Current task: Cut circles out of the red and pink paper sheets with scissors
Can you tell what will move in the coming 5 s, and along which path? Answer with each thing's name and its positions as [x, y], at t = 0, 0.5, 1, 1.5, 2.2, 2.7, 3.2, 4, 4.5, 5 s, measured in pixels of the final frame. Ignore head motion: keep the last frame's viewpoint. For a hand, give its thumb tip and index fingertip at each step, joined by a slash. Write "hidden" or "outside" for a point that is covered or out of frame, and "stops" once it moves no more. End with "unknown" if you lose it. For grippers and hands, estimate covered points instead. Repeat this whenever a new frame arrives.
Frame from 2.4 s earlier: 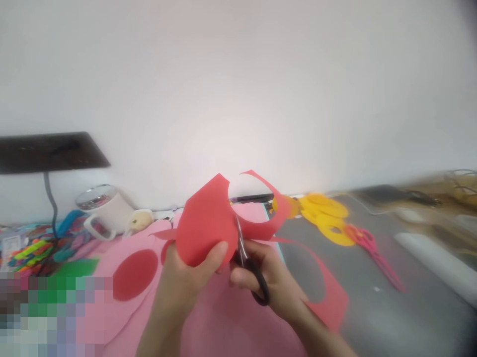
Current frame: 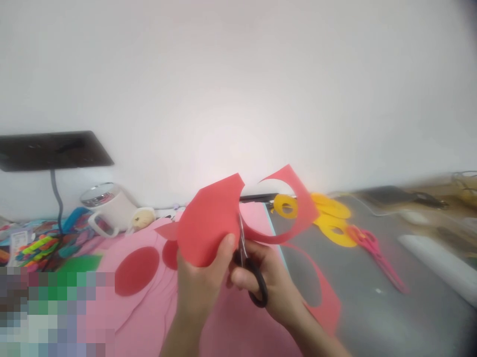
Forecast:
red paper sheet with holes: [267, 234] [261, 231] [257, 230] [255, 233] [254, 230] [262, 239] [263, 237] [257, 237] [264, 238] [264, 237]
left hand: [229, 231]/[225, 242] [236, 232]/[230, 256] [231, 234]/[231, 243] [229, 236]/[228, 256] [231, 234]/[228, 240] [231, 236]/[231, 253] [231, 238]/[232, 250] [233, 232]/[231, 270] [233, 234]/[231, 247] [232, 234]/[231, 257]

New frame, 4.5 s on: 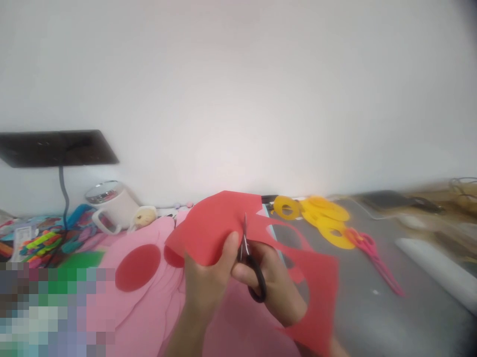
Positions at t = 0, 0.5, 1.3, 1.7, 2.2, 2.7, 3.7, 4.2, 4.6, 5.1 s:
left hand: [234, 231]/[233, 244] [234, 232]/[233, 253] [232, 232]/[229, 265] [230, 231]/[228, 255] [233, 231]/[231, 247] [233, 231]/[229, 247] [228, 228]/[225, 261] [236, 234]/[230, 256] stops
right hand: [222, 268]/[241, 266] [221, 269]/[243, 269] [223, 269]/[233, 263] [230, 272]/[235, 270] [220, 274]/[244, 267] [220, 273]/[245, 266] [224, 270]/[228, 260] [217, 278]/[244, 270] [217, 276]/[248, 268] [221, 273]/[251, 266]

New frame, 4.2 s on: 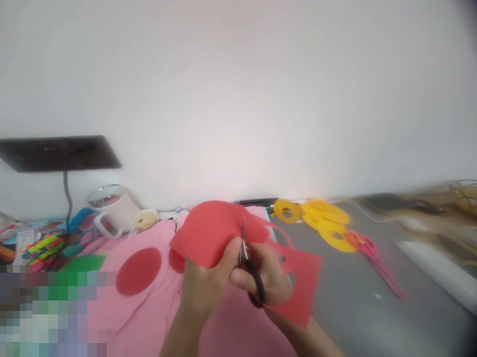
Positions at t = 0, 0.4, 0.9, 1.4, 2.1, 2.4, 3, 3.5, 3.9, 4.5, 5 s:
red paper sheet with holes: [262, 236] [263, 236] [263, 236] [260, 236] [259, 236] [257, 237] [258, 237] [259, 238] [259, 238] [259, 237] [257, 227]
left hand: [236, 237]/[231, 259] [235, 238]/[230, 260] [234, 238]/[231, 258] [235, 238]/[234, 254] [233, 235]/[232, 259] [233, 231]/[229, 255] [234, 236]/[229, 249] [234, 237]/[230, 261] [233, 235]/[231, 261] [232, 234]/[226, 253] [235, 236]/[235, 252]
right hand: [217, 281]/[244, 273] [217, 278]/[248, 271] [221, 276]/[251, 269] [222, 273]/[239, 270] [227, 266]/[233, 266] [222, 272]/[233, 268] [225, 273]/[243, 271] [222, 270]/[243, 279] [223, 269]/[237, 279] [226, 282]/[240, 267] [221, 286]/[234, 251]

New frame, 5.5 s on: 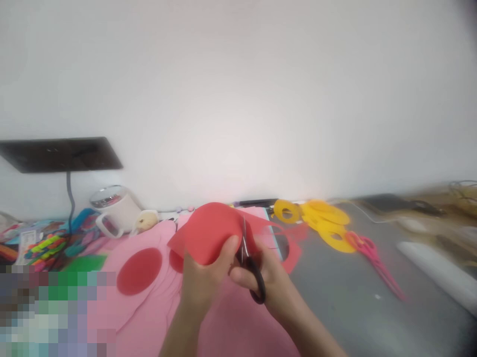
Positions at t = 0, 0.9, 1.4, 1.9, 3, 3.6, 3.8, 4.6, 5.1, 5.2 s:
left hand: [233, 236]/[232, 254] [229, 236]/[223, 248] [226, 234]/[218, 252] [232, 236]/[231, 249] [227, 237]/[222, 250] [223, 234]/[210, 245] [224, 235]/[214, 237] [224, 237]/[216, 241] [224, 238]/[215, 254] [224, 237]/[213, 257]
right hand: [219, 277]/[237, 256] [221, 269]/[235, 264] [221, 270]/[232, 258] [222, 267]/[233, 252] [222, 267]/[231, 248] [223, 270]/[232, 251] [220, 274]/[235, 253] [227, 270]/[236, 267] [228, 271]/[239, 278] [230, 269]/[239, 277]

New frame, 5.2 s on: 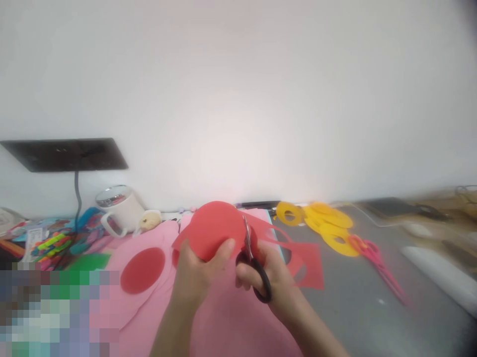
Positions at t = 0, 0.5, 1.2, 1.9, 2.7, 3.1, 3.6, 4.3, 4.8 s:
black-handled scissors: [251, 259] [255, 256] [266, 251] [273, 251] [249, 261] [246, 254] [234, 289] [240, 271] [244, 267]
red paper sheet with holes: [260, 230] [262, 228] [262, 228] [237, 210] [229, 208] [215, 206] [199, 191] [201, 198] [202, 201]
red paper circle: hidden [207, 224] [151, 260] stops
left hand: [227, 238]/[217, 257] [222, 223]/[219, 254] [231, 239]/[218, 215] [205, 220]/[203, 243] [188, 221]/[192, 225] [182, 223]/[185, 227] [188, 219]/[188, 228] [195, 217]/[197, 221] [219, 223]/[207, 214]
right hand: [233, 269]/[242, 278] [239, 259]/[237, 249] [250, 250]/[257, 253] [256, 260]/[255, 220] [230, 261]/[242, 227] [231, 255]/[241, 231] [217, 325]/[221, 288] [217, 289]/[230, 273] [223, 271]/[228, 267]

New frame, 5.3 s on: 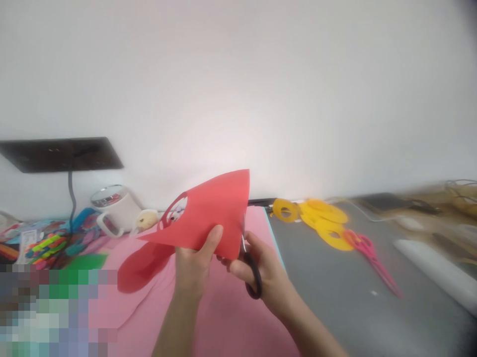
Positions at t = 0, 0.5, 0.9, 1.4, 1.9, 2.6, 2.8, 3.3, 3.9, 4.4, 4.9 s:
left hand: [222, 224]/[215, 229] [223, 226]/[219, 244] [224, 227]/[220, 247] [227, 228]/[223, 249] [228, 229]/[224, 249] [227, 231]/[222, 254] [227, 231]/[221, 255] [225, 230]/[217, 260] [222, 230]/[216, 254] [225, 232]/[213, 259] [225, 234]/[216, 259]
right hand: [226, 264]/[231, 249] [230, 267]/[233, 254] [234, 272]/[230, 252] [240, 270]/[231, 255] [240, 261]/[229, 250] [233, 264]/[231, 255] [233, 263]/[232, 256] [233, 262]/[230, 257] [231, 262]/[230, 258] [239, 267]/[226, 247] [238, 266]/[227, 253]

